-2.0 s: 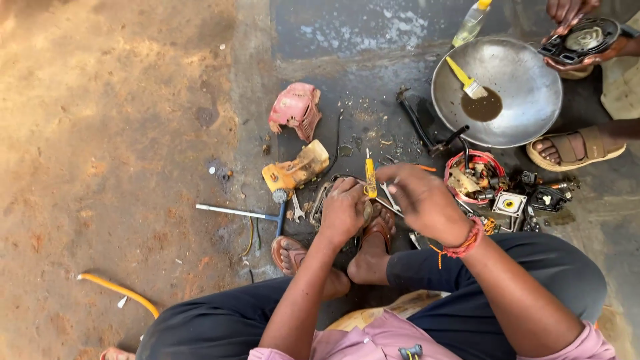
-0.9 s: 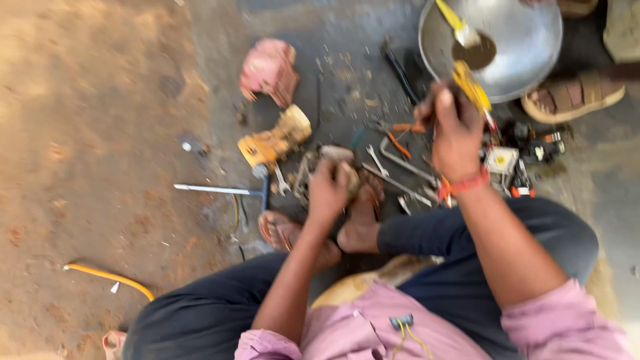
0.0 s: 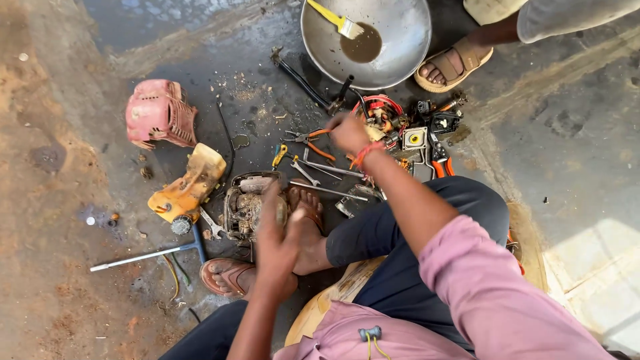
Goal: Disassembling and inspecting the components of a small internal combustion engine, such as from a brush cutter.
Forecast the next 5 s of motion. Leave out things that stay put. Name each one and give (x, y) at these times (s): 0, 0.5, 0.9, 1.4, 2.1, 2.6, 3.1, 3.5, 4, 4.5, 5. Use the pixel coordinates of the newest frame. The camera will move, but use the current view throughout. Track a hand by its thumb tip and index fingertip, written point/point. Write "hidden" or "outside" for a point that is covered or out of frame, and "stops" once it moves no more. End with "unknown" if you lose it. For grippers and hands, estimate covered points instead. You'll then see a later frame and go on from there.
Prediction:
small greasy engine block: (252, 207) (254, 208) (250, 221) (245, 232) (245, 240) (250, 232) (254, 229) (267, 220) (276, 221) (275, 222) (281, 219)
grimy metal valve cover: (250, 212) (250, 212) (250, 212) (260, 235) (266, 238) (283, 224) (325, 174) (333, 159) stops
left hand: (299, 214)/(277, 185) (251, 243)/(234, 228) (248, 252)/(225, 238) (251, 254)/(230, 237) (262, 249)/(231, 241) (260, 249)/(230, 238) (258, 252)/(229, 241) (233, 242)/(224, 235) (242, 219)/(240, 220) (240, 223)/(241, 214) (241, 210)/(244, 223)
right hand: (332, 135)/(330, 132) (382, 114)/(377, 112) (338, 107)/(324, 96) (274, 250)/(246, 223) (278, 251)/(252, 231) (281, 251)/(267, 213) (322, 198)/(318, 163) (309, 206)/(307, 192) (306, 208)/(307, 200) stops

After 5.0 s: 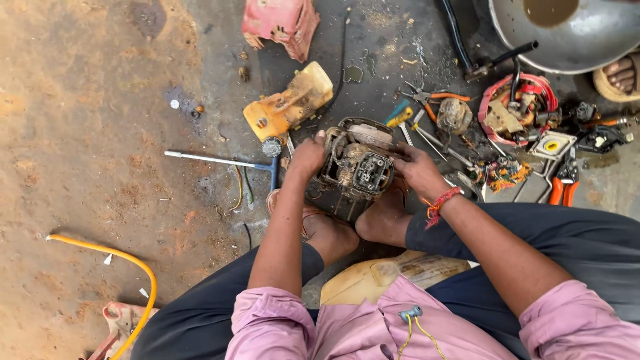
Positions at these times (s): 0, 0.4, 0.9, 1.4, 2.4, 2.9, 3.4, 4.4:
left hand: (320, 131)/(313, 145) (322, 142)/(320, 138) (323, 155)/(325, 140) (336, 149)/(334, 135) stops
right hand: (392, 159)/(390, 149) (395, 161)/(392, 150) (397, 148)/(399, 141) (372, 180)/(366, 174) (370, 184)/(364, 180) (376, 179)/(370, 172) (378, 177)/(371, 171) (376, 184)/(386, 161)

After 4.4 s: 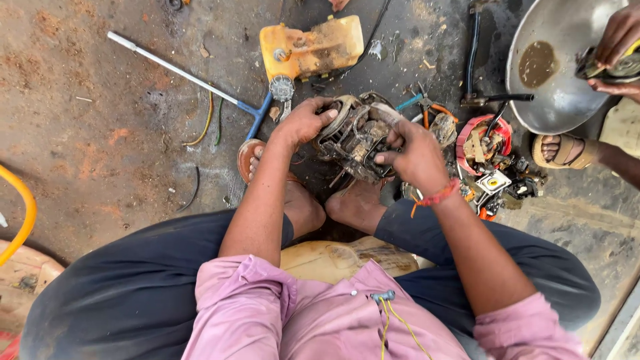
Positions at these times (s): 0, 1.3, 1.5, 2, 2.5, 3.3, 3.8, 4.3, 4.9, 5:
small greasy engine block: (360, 137) (358, 137) (358, 134) (356, 121) (348, 125) (355, 120) (369, 126) (358, 119) stops
grimy metal valve cover: (443, 130) (443, 130) (443, 130) (443, 130) (443, 130) (443, 130) (443, 130) (433, 128) (414, 134) (414, 134)
orange-handled pliers: (429, 108) (429, 108) (429, 108) (429, 108) (429, 108) (429, 108) (429, 108) (429, 108) (445, 93) (451, 108)
teal T-handle socket wrench: (411, 110) (411, 110) (411, 110) (411, 110) (411, 110) (384, 141) (375, 138) stops
left hand: (335, 114)/(332, 104) (335, 116)/(332, 103) (328, 105)/(317, 92) (311, 97)/(303, 89) (376, 161)/(351, 112) (350, 121)/(341, 85) (373, 132)/(367, 101) (365, 138)/(350, 67) (360, 124)/(341, 61) (362, 122)/(341, 58)
right hand: (376, 161)/(394, 142) (381, 158)/(390, 138) (391, 147)/(400, 134) (381, 164)/(388, 147) (376, 141)/(376, 132) (379, 121)/(376, 115) (357, 128)/(355, 120) (400, 118)/(400, 114) (435, 96)/(435, 104) (440, 103)/(430, 107)

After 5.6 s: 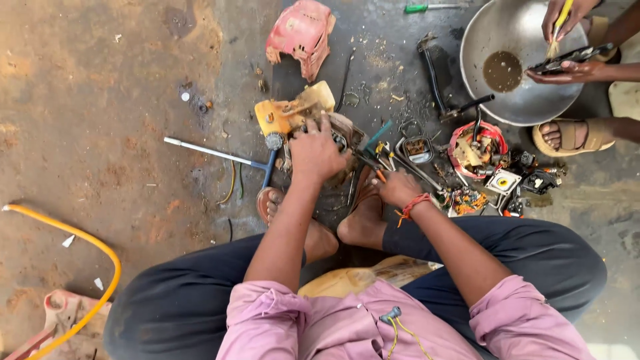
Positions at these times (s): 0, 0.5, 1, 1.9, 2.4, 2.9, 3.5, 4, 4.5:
small greasy engine block: (335, 148) (333, 145) (322, 145) (320, 159) (323, 158) (323, 157) (323, 158) (322, 157) (318, 155)
orange-handled pliers: (373, 165) (367, 166) (365, 169) (396, 163) stops
left hand: (350, 154)/(320, 111) (348, 157)/(324, 112) (317, 153)/(306, 103) (319, 177)/(315, 124) (320, 176)/(314, 124) (319, 175)/(312, 124) (318, 177)/(311, 125) (317, 176)/(304, 121) (313, 180)/(288, 121)
right hand: (374, 181)/(383, 173) (370, 182)/(380, 177) (376, 183)/(373, 164) (347, 174)/(346, 168) (347, 172)/(348, 163) (350, 168)/(348, 161) (354, 169)/(348, 164) (351, 166)/(349, 155) (385, 144)/(384, 140)

